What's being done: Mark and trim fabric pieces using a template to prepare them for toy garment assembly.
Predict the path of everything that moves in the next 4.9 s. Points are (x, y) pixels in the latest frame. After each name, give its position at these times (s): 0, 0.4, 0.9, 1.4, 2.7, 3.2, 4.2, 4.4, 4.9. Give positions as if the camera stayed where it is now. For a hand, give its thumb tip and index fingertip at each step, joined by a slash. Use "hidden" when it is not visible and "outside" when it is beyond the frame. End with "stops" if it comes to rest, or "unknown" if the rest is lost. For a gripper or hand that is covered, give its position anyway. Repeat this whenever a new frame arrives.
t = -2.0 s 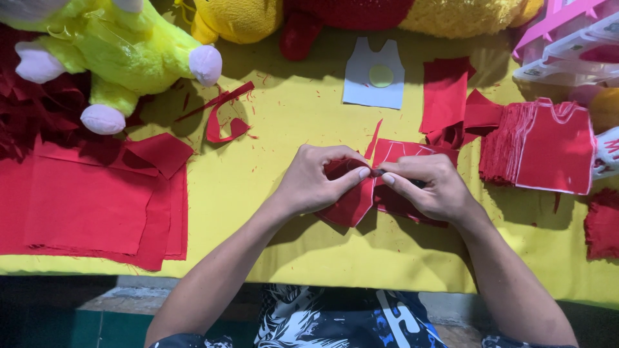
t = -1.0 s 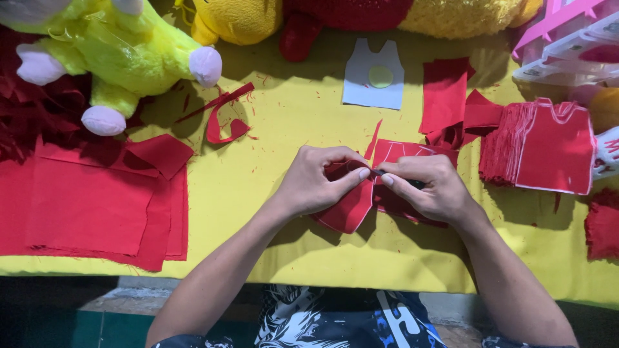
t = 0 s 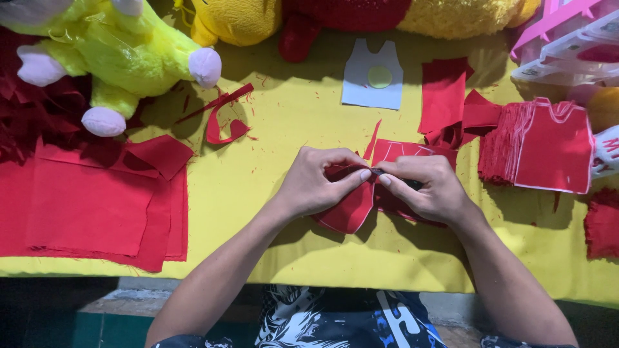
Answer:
red fabric piece with white vest outline: (348, 198) (349, 198) (350, 199) (350, 198) (351, 199) (352, 198) (363, 172) (363, 159) (375, 149)
small dark thread snips: (395, 177) (394, 177) (394, 177) (401, 175) (399, 180) (401, 180) (415, 155) (419, 156) (437, 154)
left hand: (365, 174)/(371, 168) (364, 174)/(371, 168) (366, 174)/(373, 168) (365, 173)/(373, 167) (364, 176)/(373, 170) (363, 176)/(373, 170) (366, 184)/(364, 148) (355, 164)/(345, 128) (374, 183)/(371, 157)
right hand: (382, 177)/(370, 166) (384, 176)/(371, 164) (383, 175)/(370, 164) (387, 170)/(373, 161) (383, 177)/(369, 167) (385, 176)/(370, 168) (390, 159)/(391, 152) (395, 166)/(402, 167) (404, 148)/(408, 150)

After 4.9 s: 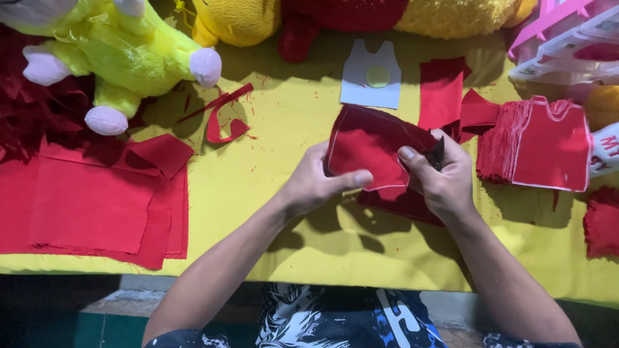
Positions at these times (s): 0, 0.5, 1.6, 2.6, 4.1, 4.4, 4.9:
red fabric piece with white vest outline: (375, 150) (357, 144) (339, 132) (346, 146) (346, 150) stops
small dark thread snips: (436, 155) (421, 164) (391, 175) hidden hidden hidden hidden
left hand: (373, 184)/(371, 157) (374, 173)/(371, 155) (366, 155)/(356, 145) (375, 160)/(370, 139) (376, 167)/(372, 141) stops
right hand: (404, 149)/(408, 151) (386, 162)/(398, 167) (386, 176)/(374, 170) (389, 165)/(385, 182) (388, 163)/(380, 176) (389, 166)/(380, 175) (390, 166)/(385, 181)

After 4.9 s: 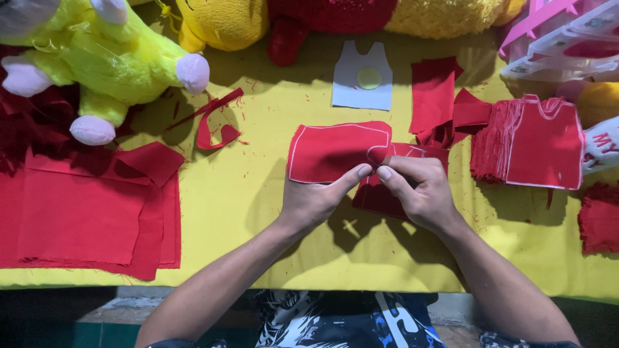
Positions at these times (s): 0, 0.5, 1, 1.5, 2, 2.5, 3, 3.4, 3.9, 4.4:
red fabric piece with white vest outline: (339, 153) (340, 153) (341, 152) (342, 153) (343, 155) (342, 156) (342, 156) (343, 156) (344, 157) (357, 153)
right hand: (382, 166)/(377, 182) (378, 168)/(378, 184) (380, 166)/(378, 185) (378, 167)/(378, 185) (377, 165)/(379, 183) (378, 164)/(379, 183) (378, 165)/(379, 183) (378, 164)/(380, 184) (380, 163)/(381, 183) (374, 167)/(375, 167)

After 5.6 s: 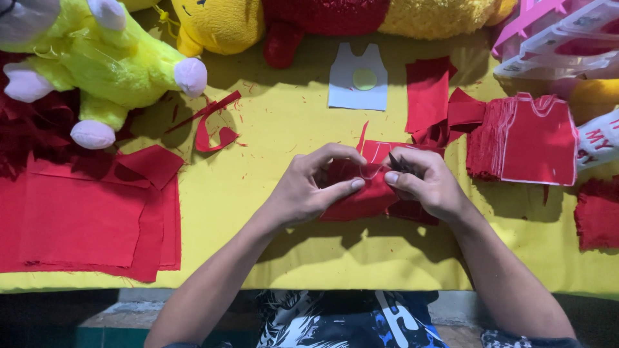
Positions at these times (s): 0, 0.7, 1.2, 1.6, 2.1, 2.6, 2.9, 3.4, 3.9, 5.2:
red fabric piece with white vest outline: (360, 191) (359, 185) (357, 185) (352, 187) (351, 188) (350, 189) (350, 191) (351, 193) stops
small dark thread snips: (400, 166) (406, 170) (406, 173) (393, 176) (386, 174) stops
left hand: (361, 183)/(365, 158) (359, 173)/(366, 162) (355, 170)/(362, 159) (352, 169)/(361, 157) (354, 168)/(362, 156) (354, 169)/(361, 155) (355, 173)/(364, 161) stops
right hand: (383, 176)/(385, 185) (397, 174)/(389, 152) (388, 173)/(386, 150) (367, 179)/(367, 155) (373, 177)/(366, 157) (376, 174)/(371, 157) (375, 174)/(370, 163) (374, 174)/(369, 166) (376, 174)/(375, 170) (377, 177)/(376, 172)

